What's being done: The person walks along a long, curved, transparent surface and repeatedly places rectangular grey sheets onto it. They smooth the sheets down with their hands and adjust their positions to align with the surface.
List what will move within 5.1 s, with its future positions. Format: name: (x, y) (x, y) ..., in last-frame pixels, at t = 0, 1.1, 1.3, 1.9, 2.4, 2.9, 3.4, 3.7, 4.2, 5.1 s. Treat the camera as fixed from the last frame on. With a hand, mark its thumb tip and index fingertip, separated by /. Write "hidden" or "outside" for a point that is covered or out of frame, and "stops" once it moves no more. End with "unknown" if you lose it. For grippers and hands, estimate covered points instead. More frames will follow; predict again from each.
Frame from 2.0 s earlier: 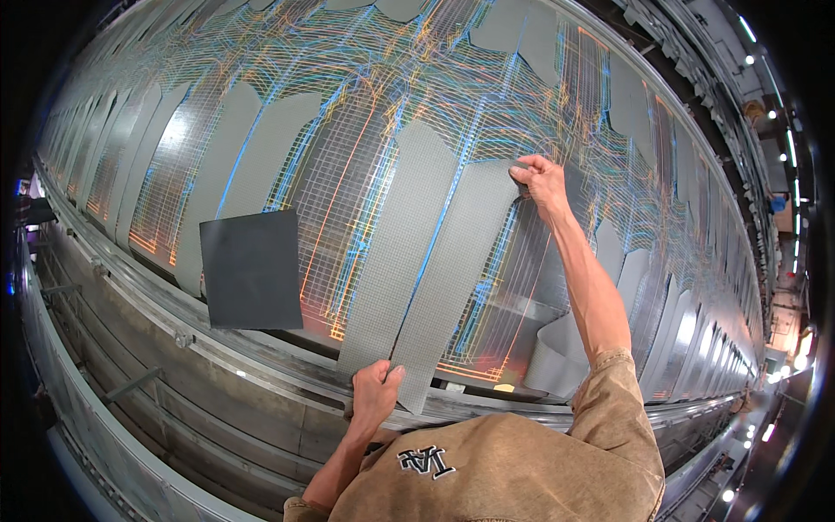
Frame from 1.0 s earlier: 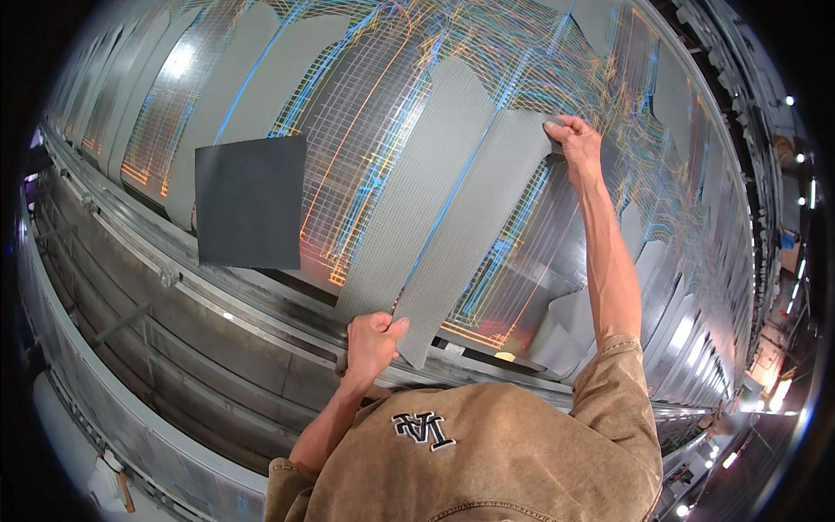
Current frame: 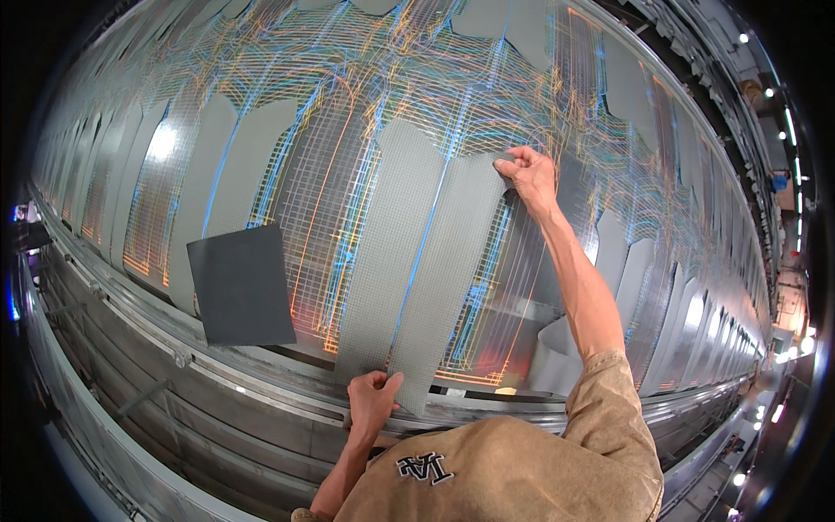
long grey fabric strip: (446, 271) (444, 273) (440, 280) (444, 288) (442, 273) (445, 275) (440, 274) stops
left hand: (398, 375)/(394, 386) (400, 376)/(395, 387) (399, 375)/(394, 389) (399, 376)/(387, 386) (318, 375)/(316, 359) (314, 340)/(320, 341) (328, 335)/(331, 340) (329, 337)/(332, 340) (321, 336)/(324, 340) (319, 335)/(322, 339)
right hand: (497, 164)/(505, 156) (461, 200)/(473, 157) (428, 304)/(422, 247) (421, 244)/(421, 200) (415, 356)/(401, 320) (425, 345)/(413, 318) (419, 347)/(409, 319) stops

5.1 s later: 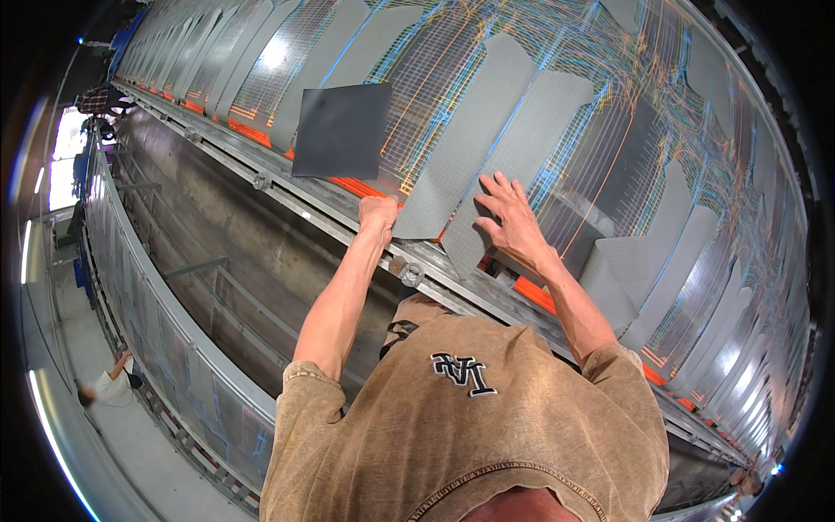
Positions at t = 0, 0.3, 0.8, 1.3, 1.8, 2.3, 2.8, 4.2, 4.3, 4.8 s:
long grey fabric strip: (521, 159) (518, 159) (519, 161) (523, 155) (524, 155) (521, 156) (527, 136) (527, 136) (527, 136) hidden
black square sheet: (341, 132) (341, 132) (341, 132) (341, 132) (341, 132) (341, 132) (341, 132) (350, 129) (343, 129) (264, 90)
short grey fabric piece: (616, 271) (616, 271) (616, 271) (616, 271) (616, 271) (616, 271) (616, 271) (417, 199) (389, 178) (323, 66)
left hand: (395, 198)/(395, 203) (389, 197)/(386, 204) (385, 205)/(384, 213) (383, 213)/(388, 225) (381, 214)/(388, 226) (379, 215)/(383, 226) (392, 202)/(390, 211) (334, 153)/(324, 148) (333, 153)/(323, 156) (280, 95)/(274, 108)
right hand: (481, 222)/(479, 199) (481, 223)/(478, 200) (441, 267)/(432, 230) (416, 251)/(417, 215) (448, 252)/(447, 239) (459, 277)/(474, 256) (562, 263)/(571, 253) (458, 181)/(466, 192) (419, 160)/(428, 171) (332, 27)/(340, 32)

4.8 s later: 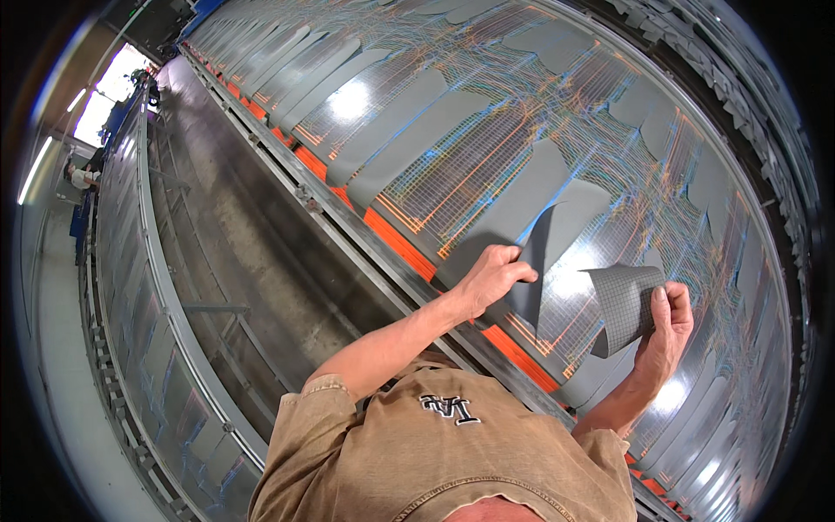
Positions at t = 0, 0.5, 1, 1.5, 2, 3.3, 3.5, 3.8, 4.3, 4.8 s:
black square sheet: (532, 268) (465, 212) (397, 116) (344, 86) stops
short grey fabric piece: (624, 305) (481, 245) (400, 182) (329, 100) (321, 102) stops
left hand: (532, 273)/(517, 280) (462, 206)/(474, 203) (385, 149)/(395, 146) (327, 99)/(324, 98) (310, 98)/(297, 90) (459, 306)/(461, 306) (458, 305)/(459, 303) (461, 305)/(464, 299) (459, 311)/(463, 308) (492, 300)/(490, 313)
right hand: (657, 289)/(656, 295) (479, 211)/(493, 221) (402, 165)/(410, 152) (419, 198)/(429, 196) (449, 252)/(461, 256) (606, 240)/(602, 241) (568, 276)/(562, 278) (514, 331)/(510, 326) (495, 303)/(500, 319) (506, 304)/(507, 324)

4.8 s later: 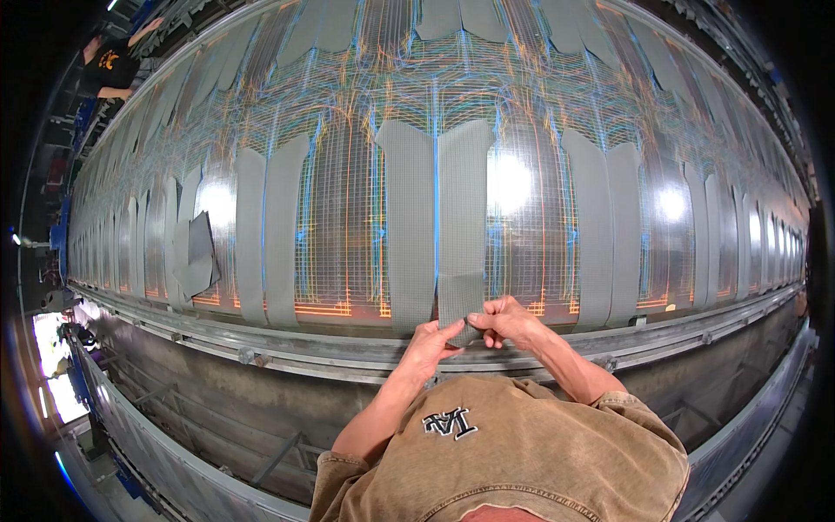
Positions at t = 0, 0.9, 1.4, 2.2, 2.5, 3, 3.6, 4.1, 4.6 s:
left hand: (456, 315)/(464, 321) (456, 304)/(466, 313) (454, 306)/(466, 315) (457, 332)/(466, 342) (460, 334)/(461, 335) (457, 334)/(447, 349) stops
right hand: (470, 310)/(484, 324) (469, 266)/(470, 275) (468, 251)/(465, 257) (479, 138)/(479, 137) (485, 139)/(485, 133) (482, 133)/(485, 126) (481, 133)/(491, 126) stops

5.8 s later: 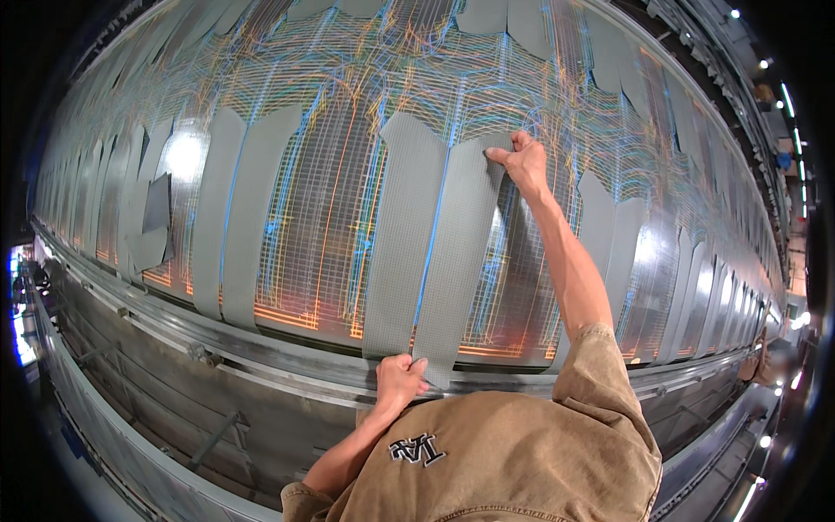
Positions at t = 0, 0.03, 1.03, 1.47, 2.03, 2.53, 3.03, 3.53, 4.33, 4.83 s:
left hand: (424, 360)/(418, 376) (424, 360)/(419, 376) (424, 363)/(418, 377) (424, 362)/(420, 374) (424, 361)/(417, 376) (388, 371)/(393, 358) (392, 371)/(399, 363) (397, 367)/(393, 366) (388, 342)/(370, 363) (389, 311)/(367, 351)
right hand: (491, 153)/(501, 144) (491, 153)/(501, 144) (489, 155)/(500, 147) (480, 155)/(503, 128) (449, 279)/(450, 226) (445, 312)/(446, 270) (442, 342)/(447, 298) (440, 361)/(434, 327) (433, 258)/(431, 259) (447, 197)/(414, 231)

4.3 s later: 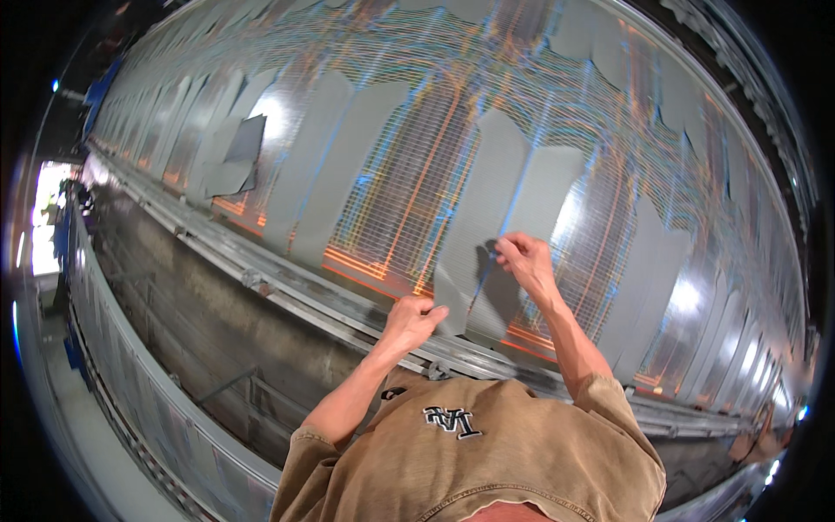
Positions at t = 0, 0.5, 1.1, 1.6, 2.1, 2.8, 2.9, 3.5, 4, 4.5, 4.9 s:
long grey fabric strip: (480, 215) (488, 205) (464, 188) (465, 216) (464, 219) (463, 218) (463, 218) (467, 222) stops
left hand: (445, 308)/(424, 323) (469, 256)/(443, 287) (407, 301)/(409, 312) (417, 310)/(414, 324) (416, 320)/(408, 334) (413, 323)/(415, 331) (413, 324)/(415, 332) (419, 327)/(403, 341) (420, 329)/(402, 343) (425, 331)/(420, 341) (425, 331)/(419, 339)
right hand: (502, 239)/(498, 242) (524, 188)/(489, 213) (514, 90)/(513, 91) (515, 130)/(522, 128) stops

